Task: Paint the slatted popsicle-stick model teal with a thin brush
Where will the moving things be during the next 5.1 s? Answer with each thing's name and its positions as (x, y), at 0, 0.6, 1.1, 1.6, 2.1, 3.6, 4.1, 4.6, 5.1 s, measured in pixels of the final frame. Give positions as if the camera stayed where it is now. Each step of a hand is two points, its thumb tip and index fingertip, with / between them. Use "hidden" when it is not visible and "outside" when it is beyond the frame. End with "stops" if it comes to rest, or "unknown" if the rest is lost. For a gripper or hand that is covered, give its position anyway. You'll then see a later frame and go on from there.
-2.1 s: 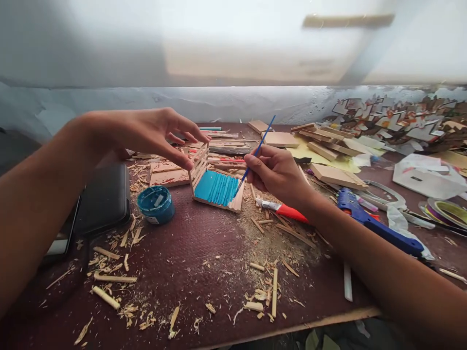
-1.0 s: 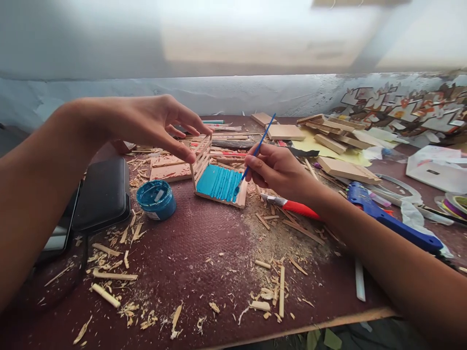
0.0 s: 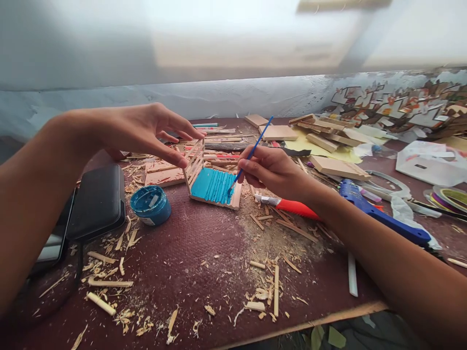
slatted popsicle-stick model: (212, 181) (212, 182) (212, 181) (212, 181) (211, 181) (211, 181) (206, 176) (200, 172) (198, 173)
thin blue paintbrush: (250, 156) (258, 148) (259, 149) (254, 159) (257, 156) (252, 157) (258, 150) (252, 155) (251, 156)
left hand: (185, 164)/(200, 138) (186, 166)/(202, 140) (185, 165)/(200, 140) (186, 164)/(197, 138) (185, 164)/(199, 138) (187, 170)/(201, 140) (195, 164)/(207, 123) (207, 155)/(220, 108) (211, 159)/(227, 103)
right hand: (236, 162)/(241, 170) (241, 156)/(246, 167) (243, 154)/(248, 165) (235, 167)/(243, 177) (236, 167)/(244, 177) (237, 160)/(243, 171) (239, 154)/(249, 167) (232, 161)/(241, 171) (232, 161)/(238, 168)

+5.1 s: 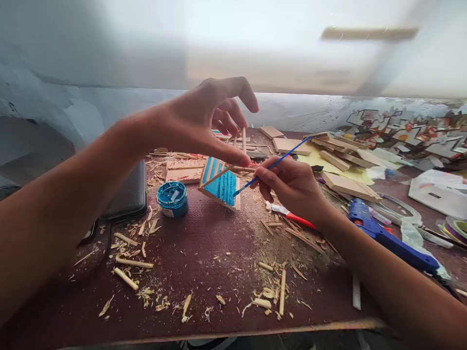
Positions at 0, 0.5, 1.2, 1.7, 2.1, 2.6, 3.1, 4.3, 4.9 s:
thin blue paintbrush: (271, 166) (269, 168) (274, 167) (272, 175) (272, 175) (273, 174) (272, 177) (276, 167) (275, 170)
left hand: (239, 165)/(257, 119) (247, 170)/(257, 124) (248, 169)/(257, 128) (245, 174)/(258, 130) (245, 175)/(260, 130) (244, 177)/(260, 132) (244, 177)/(259, 132) (248, 174)/(260, 130) (247, 174)/(259, 131)
right hand: (254, 169)/(257, 176) (249, 175)/(252, 182) (252, 175)/(254, 183) (252, 184)/(251, 190) (253, 184)/(252, 190) (252, 186)/(252, 192) (252, 189)/(251, 195) (257, 175)/(253, 180) (257, 178)/(253, 184)

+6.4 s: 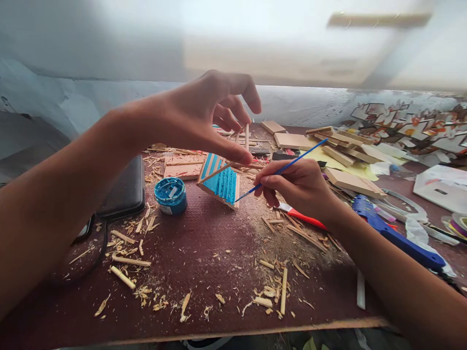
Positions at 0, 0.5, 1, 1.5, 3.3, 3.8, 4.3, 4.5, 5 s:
slatted popsicle-stick model: (223, 175) (225, 176) (225, 182) (226, 183) (225, 184) (224, 184) (221, 186) (221, 187) (226, 188)
thin blue paintbrush: (279, 171) (286, 167) (272, 170) (273, 167) (266, 165) (282, 151) (280, 153) (277, 157) (311, 163)
left hand: (245, 167)/(263, 122) (233, 160)/(249, 119) (207, 162)/(228, 142) (204, 163)/(226, 140) (209, 167)/(228, 143) (208, 166)/(228, 142) (211, 156)/(234, 139) (215, 152)/(235, 139) (216, 152)/(233, 140)
right hand: (258, 180)/(257, 188) (265, 180)/(267, 183) (261, 180)/(263, 183) (260, 178)/(264, 182) (245, 172)/(255, 188) (261, 155)/(264, 173) (260, 154)/(260, 167) (262, 156)/(263, 168) (323, 124)/(307, 174)

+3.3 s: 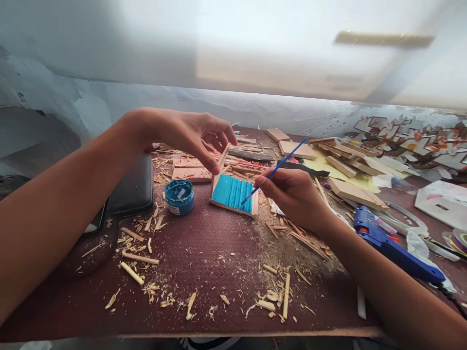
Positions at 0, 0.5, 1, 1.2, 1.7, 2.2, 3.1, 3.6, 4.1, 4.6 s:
thin blue paintbrush: (274, 172) (289, 160) (287, 162) (284, 165) (318, 173) (318, 181) (296, 214) (315, 230) (319, 239) (290, 171)
left hand: (218, 171)/(236, 149) (218, 170)/(236, 148) (221, 161)/(243, 146) (225, 157)/(244, 146) (226, 157)/(242, 146) (229, 160)/(243, 149) (284, 160)/(288, 164) (295, 167)/(301, 173) (297, 171)/(303, 178) (260, 129)/(262, 119)
right hand: (253, 178)/(261, 193) (269, 163)/(270, 180) (269, 162)/(266, 174) (271, 163)/(270, 175) (331, 138)/(312, 183) (327, 146)/(314, 190) (323, 158)/(288, 218) (346, 158)/(294, 229) (334, 165)/(285, 232) (287, 158)/(274, 182)

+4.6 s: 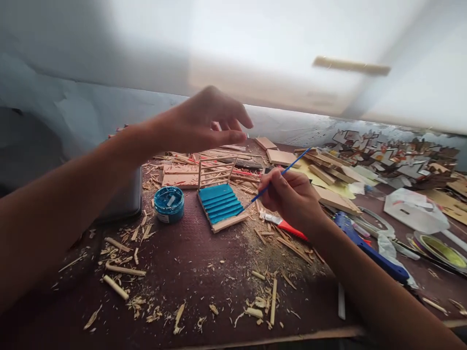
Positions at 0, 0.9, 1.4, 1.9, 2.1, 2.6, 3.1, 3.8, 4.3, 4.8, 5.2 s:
slatted popsicle-stick model: (220, 199) (221, 200) (219, 200) (219, 199) (218, 199) (219, 200) (219, 200) (217, 199) (209, 196) (196, 204) (203, 196)
thin blue paintbrush: (274, 181) (268, 181) (272, 184) (273, 186) (270, 186) (268, 188) (274, 183) (279, 181) (261, 163) (186, 176) (202, 152)
left hand: (247, 142)/(249, 132) (216, 167)/(226, 162) (215, 165)/(223, 165) (217, 166)/(224, 163) (216, 166)/(224, 163) (217, 166)/(224, 164) (218, 166)/(224, 164) (218, 166)/(224, 162) (207, 163)/(220, 162) (200, 160)/(217, 163) (209, 165)/(215, 165)
right hand: (272, 169)/(261, 190) (257, 176)/(256, 194) (258, 180)/(251, 198) (253, 187)/(249, 203) (251, 187)/(250, 204) (250, 188)/(252, 206) (257, 182)/(258, 201) (262, 177)/(256, 190) (226, 169)/(232, 182) (166, 182)/(178, 193) (174, 157)/(191, 177)

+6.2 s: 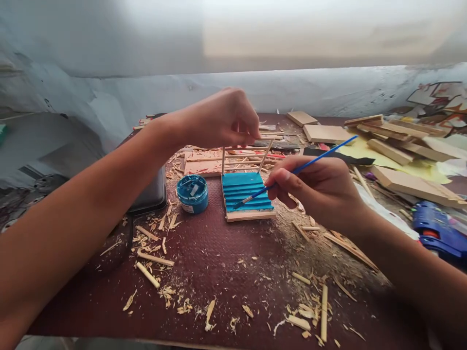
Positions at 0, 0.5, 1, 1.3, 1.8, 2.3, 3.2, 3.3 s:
thin blue paintbrush: (295, 172) (293, 173) (289, 177) (286, 180) (296, 180) (290, 185) (312, 182) (319, 177)
right hand: (271, 173)/(272, 189) (262, 178)/(267, 194) (262, 183)/(257, 186) (259, 188)/(257, 192) (267, 187)/(265, 196) (261, 194)/(255, 196) (282, 191)/(272, 203) (284, 187)/(275, 196)

